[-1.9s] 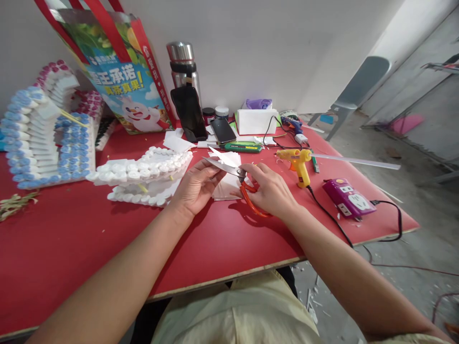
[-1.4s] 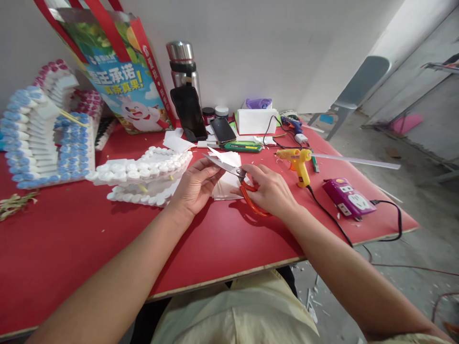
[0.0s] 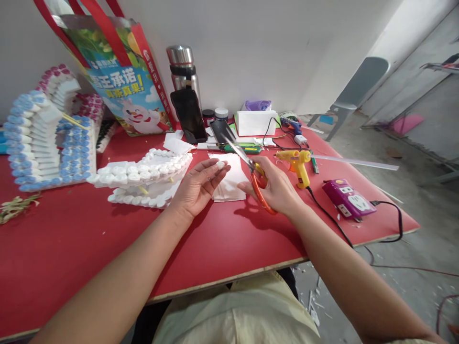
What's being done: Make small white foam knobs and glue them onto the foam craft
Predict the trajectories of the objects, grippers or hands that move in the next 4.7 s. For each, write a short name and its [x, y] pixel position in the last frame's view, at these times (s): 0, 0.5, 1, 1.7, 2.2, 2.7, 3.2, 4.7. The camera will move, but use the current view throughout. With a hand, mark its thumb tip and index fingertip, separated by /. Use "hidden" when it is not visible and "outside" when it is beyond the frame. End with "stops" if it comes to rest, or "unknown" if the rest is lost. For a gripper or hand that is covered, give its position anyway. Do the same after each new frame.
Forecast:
scissors with red and yellow handles: [253, 168] [245, 179] [245, 179] [261, 167] [260, 172] [262, 188] stops
small white foam knob: [220, 164] [221, 166] [221, 166] [224, 167] [215, 166] [202, 166] hidden hidden
left hand: [220, 167]/[216, 162] [223, 169]/[218, 165] [224, 170]/[219, 167] [226, 172]/[223, 161] [222, 170]/[214, 162] [202, 167]/[205, 166] [209, 179]/[212, 181] [214, 168]/[216, 163]
right hand: [241, 185]/[249, 166] [236, 191]/[243, 175] [237, 189]/[243, 175] [257, 174]/[262, 168] [260, 178]/[267, 172] [251, 156]/[250, 162] [239, 153]/[242, 160] [232, 164]/[238, 168]

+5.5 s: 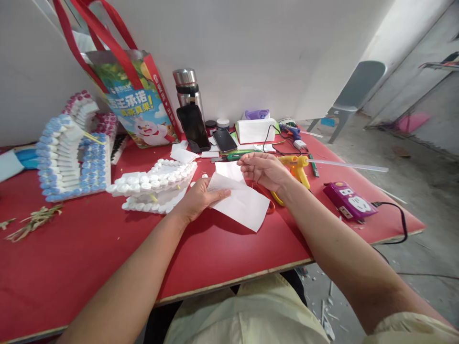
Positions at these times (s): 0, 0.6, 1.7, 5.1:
left hand: [233, 192]/[233, 188] [225, 182]/[225, 179] [227, 189]/[219, 197] [230, 190]/[222, 198]
right hand: [245, 159]/[245, 160] [227, 182]/[230, 182] [209, 167]/[198, 168] unknown

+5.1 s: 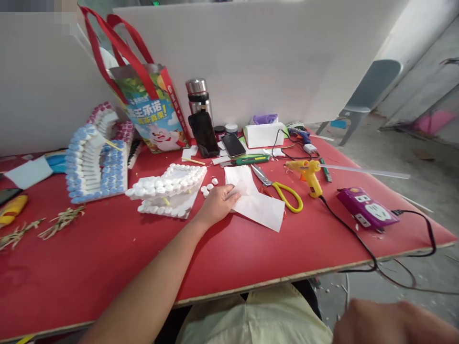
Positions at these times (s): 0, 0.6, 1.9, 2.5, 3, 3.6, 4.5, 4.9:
thin white foam sheet: [257, 205] [227, 239] [250, 193] [251, 191] [252, 197] [252, 195] [253, 191] [254, 197]

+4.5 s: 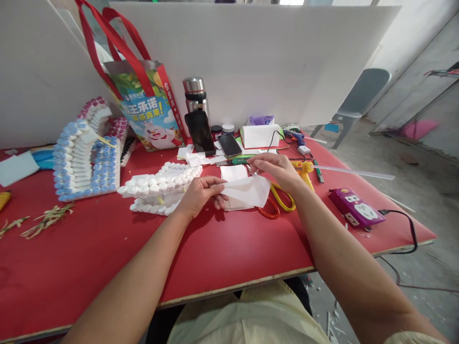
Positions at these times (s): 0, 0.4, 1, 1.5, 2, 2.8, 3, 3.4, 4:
thin white foam sheet: [247, 191] [249, 197] [242, 194] [239, 189] [252, 202] [266, 207] [265, 206] [264, 207] [262, 209]
left hand: [229, 187]/[228, 186] [232, 187]/[232, 185] [224, 185]/[228, 179] [220, 180]/[222, 178] [226, 186]/[229, 184] [233, 189]/[235, 191] [229, 187]/[233, 190] [225, 184]/[230, 188] [232, 188]/[229, 196]
right hand: [253, 167]/[246, 165] [237, 188]/[230, 187] [242, 184]/[235, 177] [249, 179]/[250, 175] [251, 160]/[243, 161] [232, 190]/[237, 198] [232, 187]/[234, 194] [232, 186]/[235, 191] [233, 190]/[238, 195]

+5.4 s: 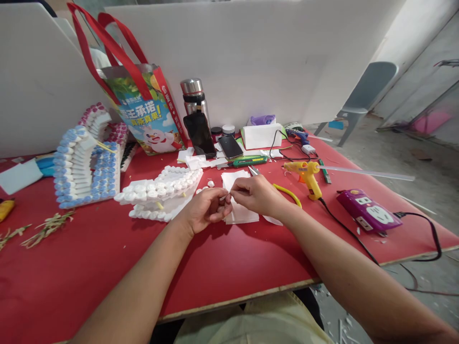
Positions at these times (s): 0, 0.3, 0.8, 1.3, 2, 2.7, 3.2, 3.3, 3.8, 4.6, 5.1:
thin white foam sheet: [268, 217] [267, 216] [257, 215] [256, 212] [256, 207] [255, 207] [257, 207] [257, 208] [254, 212] [252, 206] [253, 206]
left hand: [230, 191]/[228, 202] [232, 190]/[230, 201] [226, 194]/[226, 203] [224, 198]/[229, 197] [233, 187]/[235, 197] [230, 191]/[237, 181] [235, 187]/[240, 183] [234, 187]/[239, 183] [231, 186]/[235, 187] [229, 185]/[232, 186] [229, 188]/[232, 190]
right hand: [235, 194]/[239, 199] [233, 193]/[239, 194] [231, 193]/[236, 195] [231, 190]/[237, 193] [232, 186]/[236, 189] [231, 186]/[235, 191] [233, 186]/[237, 187] [233, 186]/[236, 188] [231, 189]/[236, 192] [233, 186]/[237, 189] [229, 187]/[236, 189]

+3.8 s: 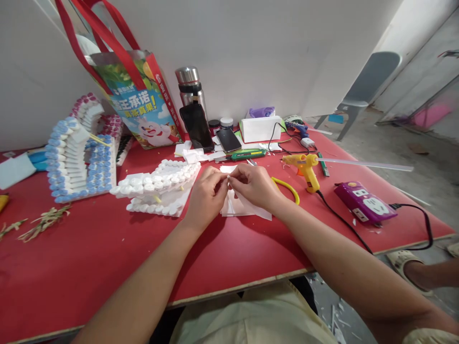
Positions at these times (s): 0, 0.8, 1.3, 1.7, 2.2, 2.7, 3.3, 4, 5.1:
thin white foam sheet: [252, 204] [250, 199] [250, 199] [248, 197] [247, 201] [242, 198] [252, 202] [250, 202] [234, 197]
left hand: [229, 179]/[233, 180] [226, 178]/[229, 179] [227, 181]/[230, 183] [225, 180]/[227, 179] [227, 181]/[227, 183] [228, 183]/[228, 186] [228, 183]/[229, 186] [228, 183]/[229, 187] [226, 183]/[226, 187]

